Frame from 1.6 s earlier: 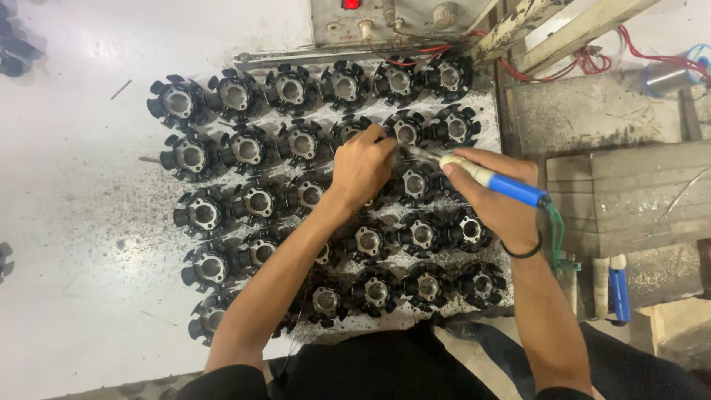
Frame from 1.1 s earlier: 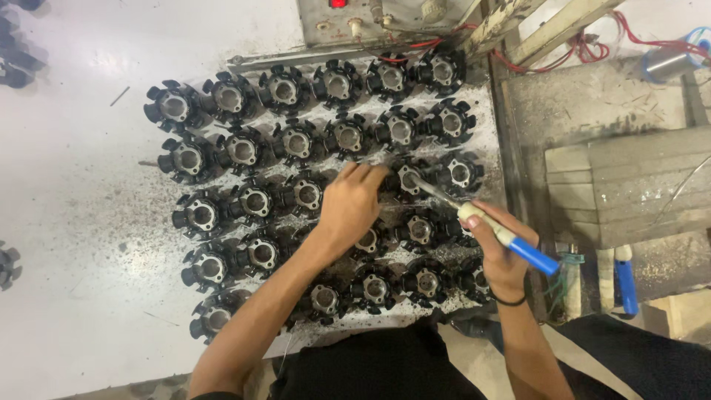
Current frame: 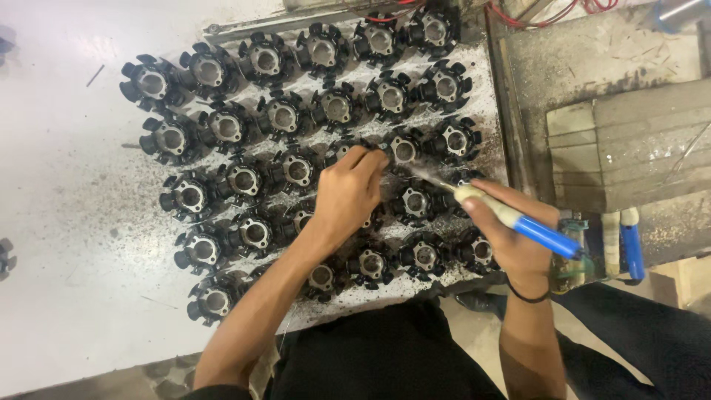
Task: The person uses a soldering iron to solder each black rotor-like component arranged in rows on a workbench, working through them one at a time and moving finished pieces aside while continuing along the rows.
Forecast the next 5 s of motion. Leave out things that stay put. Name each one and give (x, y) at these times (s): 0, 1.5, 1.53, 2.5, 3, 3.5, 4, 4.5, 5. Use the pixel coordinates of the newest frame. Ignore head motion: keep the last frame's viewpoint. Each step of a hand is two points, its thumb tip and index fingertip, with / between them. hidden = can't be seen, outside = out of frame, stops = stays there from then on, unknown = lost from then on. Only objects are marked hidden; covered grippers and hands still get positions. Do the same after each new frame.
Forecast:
blue-handled soldering iron with green cord: (500, 212) (493, 288) (491, 287) (498, 349) (489, 348) (518, 339) (456, 351) (419, 368) (457, 307)
left hand: (378, 170)/(382, 158) (390, 231)/(403, 217) (391, 233)/(403, 218) (388, 273)/(402, 264) (392, 274)/(408, 263) (348, 266)/(357, 258) (339, 286)/(356, 268) (353, 286)/(367, 270) (329, 245)/(347, 222)
right hand: (468, 201)/(477, 181) (463, 272)/(472, 251) (460, 272)/(470, 251) (475, 334)/(482, 313) (462, 330)/(474, 310) (490, 324)/(494, 302) (432, 336)/(439, 313) (398, 346)/(409, 324) (437, 298)/(446, 273)

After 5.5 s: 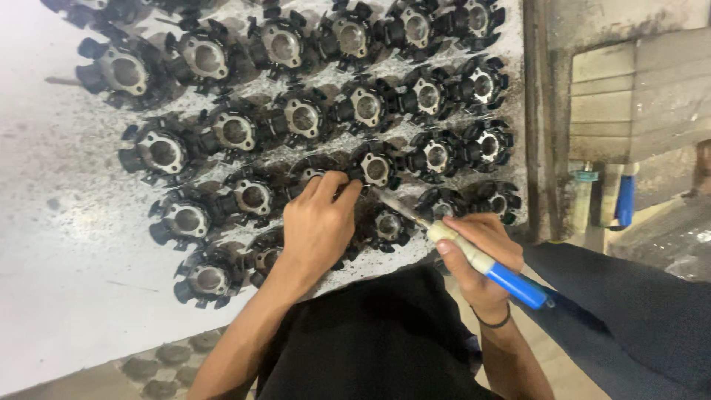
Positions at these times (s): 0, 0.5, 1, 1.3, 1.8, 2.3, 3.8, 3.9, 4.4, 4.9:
blue-handled soldering iron with green cord: (467, 251) (462, 250) (490, 232) (469, 196) (466, 189) (444, 185) (445, 50) (461, 42) (451, 8) outside
left hand: (345, 203)/(357, 183) (350, 200)/(360, 184) (342, 202)/(352, 188) (332, 139)/(347, 115) (336, 145)/(344, 129) (342, 143)/(347, 131) (337, 61)/(337, 58) (335, 62)/(333, 57) outside outside
right hand: (440, 242)/(449, 217) (434, 237)/(445, 213) (456, 223)/(462, 198) (448, 188)/(455, 165) (440, 180)/(450, 158) (410, 171)/(422, 148) (403, 53)/(413, 27) (425, 50)/(430, 29) (426, 4)/outside outside

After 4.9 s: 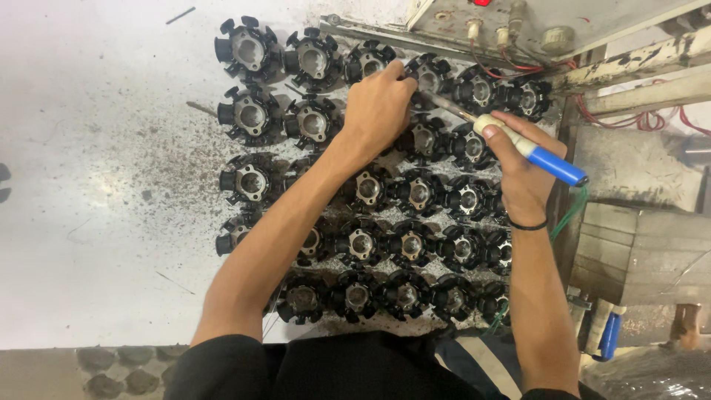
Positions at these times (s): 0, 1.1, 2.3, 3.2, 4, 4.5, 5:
blue-handled soldering iron with green cord: (511, 139) (465, 121) (461, 163) (449, 151) (450, 249) (430, 254) (444, 328)
left hand: (401, 99)/(405, 93) (344, 94)/(356, 79) (336, 136)/(349, 122) (359, 141)/(364, 133) (345, 203)/(354, 194) (350, 200)/(361, 187) (328, 266)/(346, 246)
right hand: (489, 128)/(495, 113) (444, 116)/(447, 96) (448, 150)/(449, 135) (414, 141)/(424, 134) (434, 240)/(440, 220) (402, 239)/(415, 220) (423, 318)/(433, 296)

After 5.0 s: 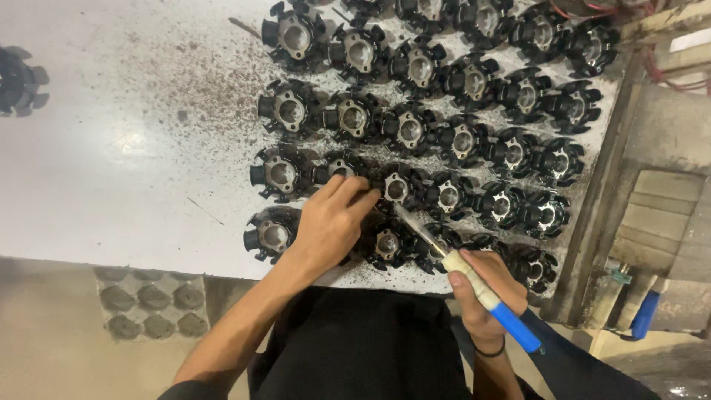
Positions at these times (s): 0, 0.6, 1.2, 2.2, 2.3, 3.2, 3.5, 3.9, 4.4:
blue-handled soldering iron with green cord: (473, 282) (465, 291) (452, 291) (455, 342) (449, 346) (431, 350) (478, 343) (422, 327) (408, 331)
thin solder wire: hidden hidden hidden (270, 274) (276, 273) (283, 273) (292, 294) hidden hidden
left hand: (354, 212)/(375, 193) (355, 215)/(374, 197) (365, 223)/(381, 198) (341, 260)/(364, 241) (345, 265)/(364, 245) (357, 273)/(376, 250) (299, 273)/(307, 265) (306, 273)/(318, 256) (317, 276)/(325, 254)
right hand: (451, 271)/(463, 250) (441, 273)/(452, 257) (426, 271)/(442, 253) (434, 328)/(449, 306) (430, 334)/(444, 313) (412, 329)/(428, 316) (444, 318)/(455, 296) (397, 318)/(408, 293) (382, 322)/(391, 297)

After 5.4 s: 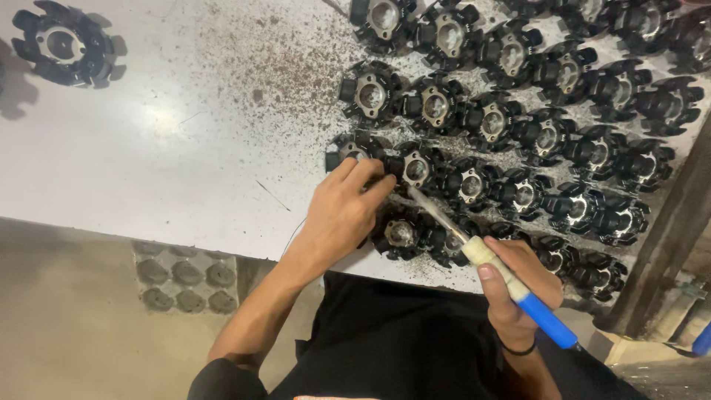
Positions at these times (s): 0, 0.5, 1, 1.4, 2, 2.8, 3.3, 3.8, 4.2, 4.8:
blue-handled soldering iron with green cord: (495, 270) (482, 271) (473, 271) (522, 274) (512, 208) (515, 185) (554, 118) (547, 94) (554, 78) (572, 27)
thin solder wire: (294, 233) (297, 233) (301, 235) hidden hidden (303, 269) (309, 252) (308, 255) (308, 252) (327, 163)
left hand: (366, 202)/(389, 181) (375, 198)/(392, 176) (379, 201)/(396, 178) (378, 194)/(384, 177) (394, 142)/(409, 123) (409, 133)/(419, 117) (409, 55)/(429, 33) (414, 68)/(423, 59) (420, 59)/(426, 50) outside
right hand: (484, 264)/(493, 237) (463, 258)/(478, 232) (443, 253)/(457, 233) (494, 251)/(506, 224) (502, 207)/(516, 186) (495, 182)/(510, 151) (542, 121)/(555, 93) (531, 95)/(543, 72) (528, 73)/(539, 46) (559, 39)/(567, 12)

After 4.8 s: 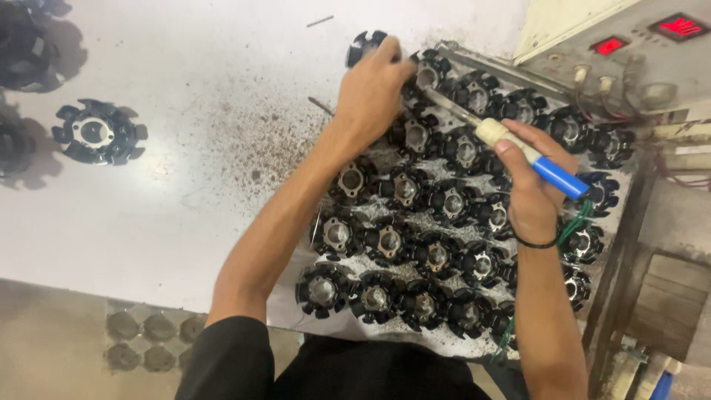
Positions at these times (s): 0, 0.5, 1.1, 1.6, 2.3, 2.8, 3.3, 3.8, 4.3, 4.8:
blue-handled soldering iron with green cord: (509, 143) (510, 127) (513, 105) (595, 218) outside (708, 387) (708, 387) hidden hidden hidden
cream soldering iron with teal collar: (631, 367) (631, 367) (631, 367) (631, 367) (631, 367) (631, 365) outside (500, 318) (471, 121) (442, 102)
thin solder wire: (314, 231) (325, 230) (328, 228) (315, 212) hidden hidden hidden hidden (273, 258) (289, 235)
left hand: (400, 67)/(416, 56) (401, 95)/(408, 91) (407, 88)/(413, 84) (378, 43)/(379, 42) (387, 290)/(379, 289) (402, 288)/(403, 288) (484, 366)/(486, 367) (461, 303)/(468, 307) (347, 42)/(359, 31) (346, 78)/(354, 63)
right hand: (502, 146)/(507, 127) (500, 126)/(503, 109) (501, 97)/(498, 86) (587, 216)/(598, 197) outside (621, 350)/(621, 346) (527, 387)/(551, 392) (447, 341)/(477, 288) (464, 121)/(462, 92) (442, 104)/(437, 85)

